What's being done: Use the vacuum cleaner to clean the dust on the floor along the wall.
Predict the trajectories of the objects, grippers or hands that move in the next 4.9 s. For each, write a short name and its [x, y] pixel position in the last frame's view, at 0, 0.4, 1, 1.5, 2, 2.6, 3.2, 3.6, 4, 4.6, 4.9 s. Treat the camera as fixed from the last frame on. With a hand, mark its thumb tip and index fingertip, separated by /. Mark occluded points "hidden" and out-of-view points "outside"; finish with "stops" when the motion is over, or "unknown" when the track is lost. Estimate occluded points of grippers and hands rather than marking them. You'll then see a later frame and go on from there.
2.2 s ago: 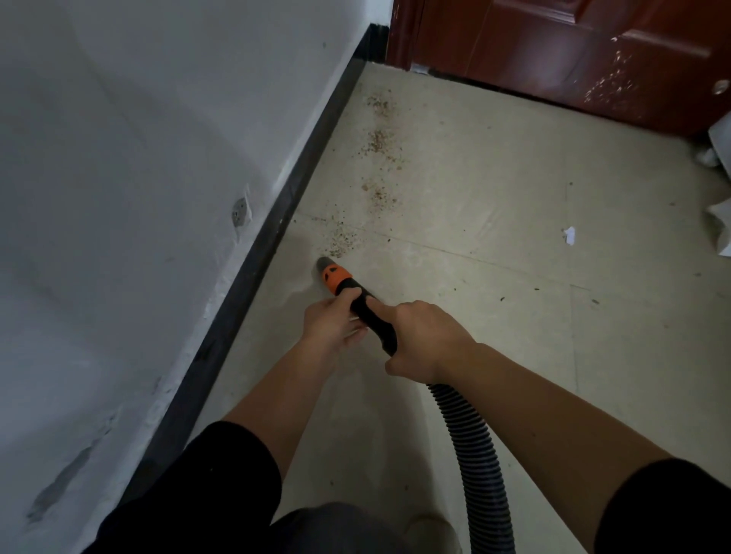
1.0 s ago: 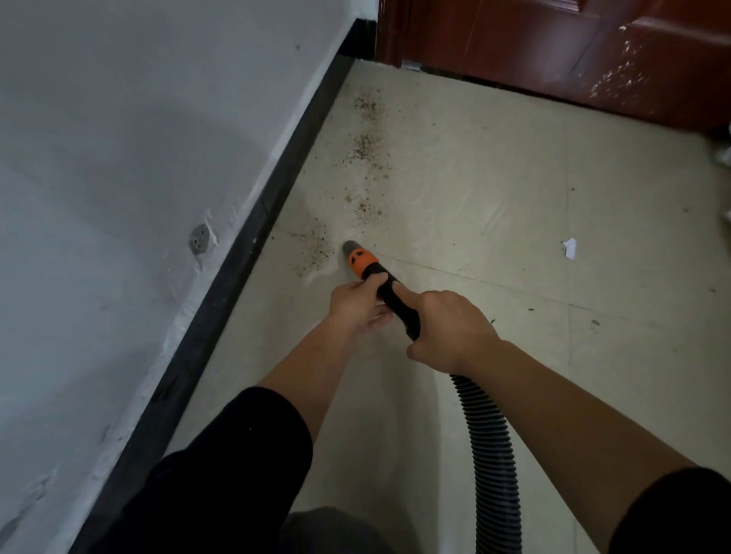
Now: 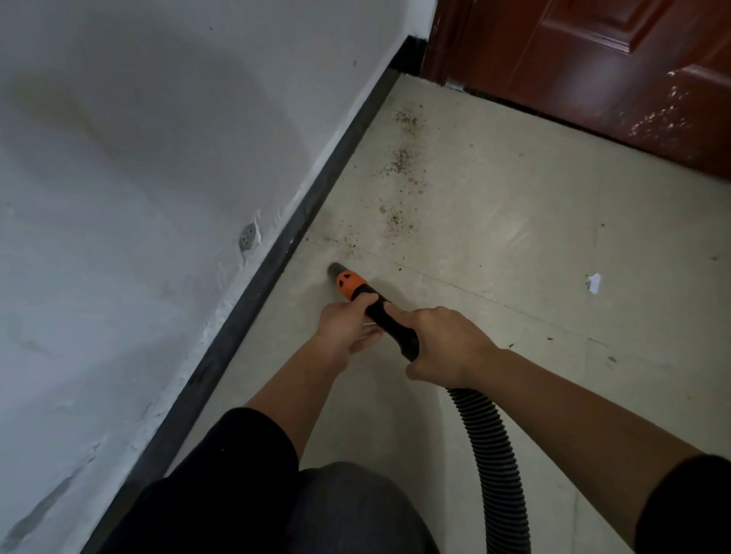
black vacuum hose with orange nozzle: [393, 327] [395, 323] [408, 304] [399, 297] [375, 304] [352, 307] [354, 287] [358, 294] [370, 329] [400, 350] [465, 342]
left hand: [375, 295]/[373, 307] [377, 291]/[376, 303] [394, 273]/[393, 282] [384, 266]/[384, 274] [354, 273]/[358, 281] [327, 277]/[336, 289] [336, 255]/[340, 264] [341, 262]/[340, 274] [348, 299]/[351, 311] [379, 317]/[381, 328] [448, 305]/[447, 315]
right hand: [407, 358]/[375, 293] [410, 356]/[378, 293] [419, 333]/[395, 268] [410, 323]/[384, 264] [388, 329]/[355, 268] [364, 329]/[328, 268] [364, 306]/[342, 247] [369, 314]/[344, 254] [383, 348]/[350, 285] [410, 378]/[381, 303] [471, 370]/[456, 292]

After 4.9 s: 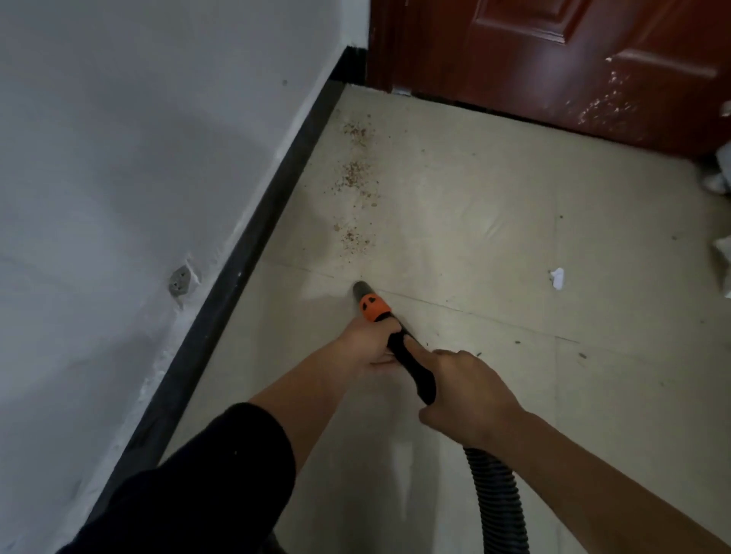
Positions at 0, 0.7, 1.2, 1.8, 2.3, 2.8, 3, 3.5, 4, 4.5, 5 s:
black vacuum hose with orange nozzle: [415, 368] [420, 332] [424, 298] [428, 275] [419, 290] [406, 300] [402, 301] [402, 286] [406, 268] [398, 267] [382, 275]
left hand: [396, 329]/[397, 339] [404, 297]/[400, 309] [409, 271]/[409, 282] [412, 250]/[416, 262] [401, 264]/[406, 273] [387, 271]/[393, 283] [381, 273]/[388, 285] [385, 259]/[390, 270] [389, 241]/[393, 253] [381, 242]/[386, 253] [363, 249]/[368, 261]
right hand: [421, 399]/[398, 317] [428, 358]/[408, 282] [432, 328]/[402, 259] [438, 302]/[403, 246] [428, 318]/[396, 254] [417, 327]/[383, 263] [412, 330]/[378, 267] [412, 308]/[379, 250] [411, 283]/[386, 230] [404, 284]/[374, 232] [391, 296]/[357, 243]

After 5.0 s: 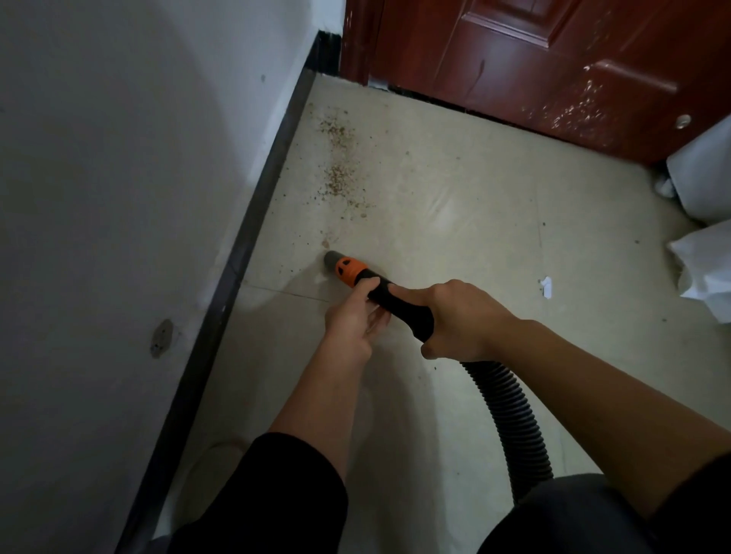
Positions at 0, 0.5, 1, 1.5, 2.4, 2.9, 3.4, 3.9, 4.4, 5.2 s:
black vacuum hose with orange nozzle: [407, 312] [411, 328] [397, 337] [377, 327] [329, 313] [369, 303] [401, 303] [389, 298] [398, 298] [470, 321]
left hand: [380, 281]/[382, 291] [380, 297]/[387, 303] [364, 306]/[373, 311] [349, 296]/[360, 304] [305, 285]/[311, 291] [346, 272]/[353, 282] [381, 270]/[385, 284] [366, 266]/[370, 279] [376, 267]/[380, 282] [448, 288]/[449, 300]
right hand: [424, 340]/[379, 279] [429, 364]/[381, 296] [416, 370]/[366, 304] [393, 354]/[348, 289] [344, 332]/[300, 273] [381, 323]/[344, 263] [414, 324]/[381, 263] [399, 318]/[366, 258] [411, 320]/[377, 259] [485, 350]/[452, 284]

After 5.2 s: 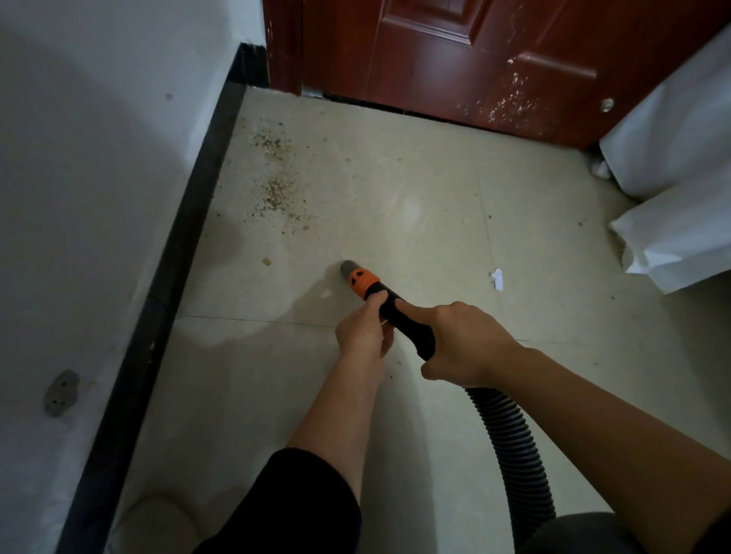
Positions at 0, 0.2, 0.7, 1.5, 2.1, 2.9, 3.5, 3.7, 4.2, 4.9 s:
black vacuum hose with orange nozzle: [409, 327] [421, 329] [400, 289] [397, 228] [413, 239] [390, 257] [368, 282] [367, 278] [372, 252] [369, 235]
left hand: [386, 294]/[389, 307] [397, 298]/[400, 310] [378, 260]/[382, 273] [373, 210]/[375, 221] [388, 220]/[388, 228] [364, 233]/[367, 241] [336, 257]/[342, 266] [337, 253]/[343, 263] [347, 227]/[354, 238] [346, 211]/[351, 223]
right hand: [424, 355]/[385, 290] [439, 357]/[394, 289] [417, 310]/[379, 252] [418, 237]/[373, 196] [439, 259]/[390, 214] [412, 285]/[363, 234] [392, 311]/[337, 263] [389, 307]/[339, 263] [386, 282]/[347, 232] [386, 264]/[345, 219]

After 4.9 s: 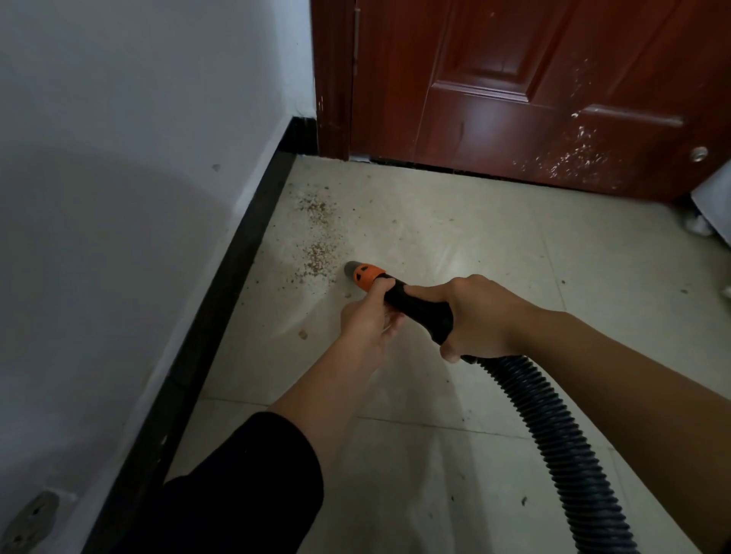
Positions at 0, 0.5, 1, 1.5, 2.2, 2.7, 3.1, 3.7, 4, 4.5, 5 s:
black vacuum hose with orange nozzle: [423, 311] [415, 326] [403, 345] [376, 368] [382, 343] [405, 310] [416, 291] [415, 277] [404, 286] [383, 299] [369, 323]
left hand: [394, 281]/[400, 294] [382, 295]/[389, 306] [369, 313]/[376, 322] [337, 332]/[346, 341] [347, 309]/[356, 319] [373, 279]/[377, 292] [385, 262]/[389, 275] [387, 251]/[393, 263] [373, 259]/[380, 271] [350, 272]/[356, 283] [332, 294]/[340, 306]
right hand: [446, 351]/[393, 292] [438, 368]/[381, 299] [428, 390]/[367, 322] [404, 414]/[338, 344] [405, 386]/[349, 318] [422, 348]/[374, 286] [439, 330]/[386, 273] [437, 313]/[391, 263] [426, 321]/[376, 262] [404, 338]/[352, 278] [392, 365]/[333, 299]

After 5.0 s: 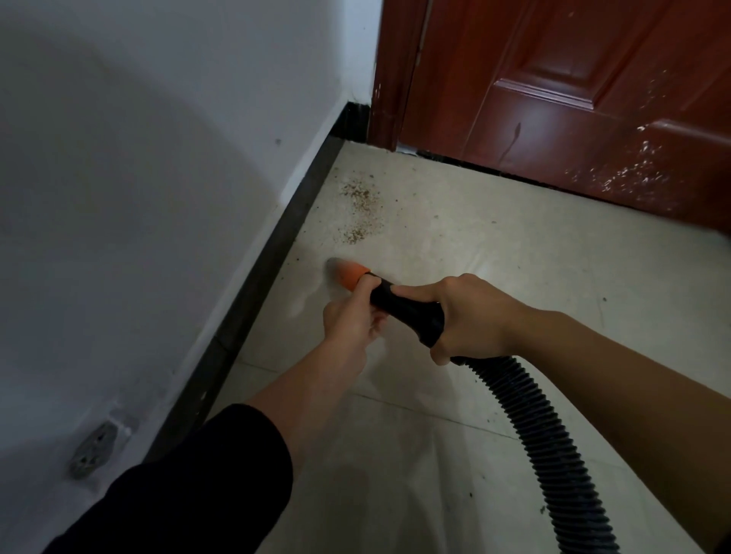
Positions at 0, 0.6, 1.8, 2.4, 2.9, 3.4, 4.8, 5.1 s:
black vacuum hose with orange nozzle: [412, 312] [382, 332] [388, 303] [419, 285] [444, 277] [466, 272] [445, 254] [434, 254]
left hand: [378, 280]/[383, 292] [345, 299]/[353, 312] [364, 268]/[368, 280] [394, 251]/[397, 266] [420, 244]/[422, 258] [442, 238]/[443, 250] [417, 224]/[420, 243] [406, 225]/[406, 247]
right hand: [433, 355]/[381, 284] [401, 373]/[344, 305] [397, 334]/[361, 268] [425, 317]/[394, 257] [449, 312]/[420, 253] [472, 309]/[446, 243] [455, 281]/[417, 222] [446, 280]/[407, 220]

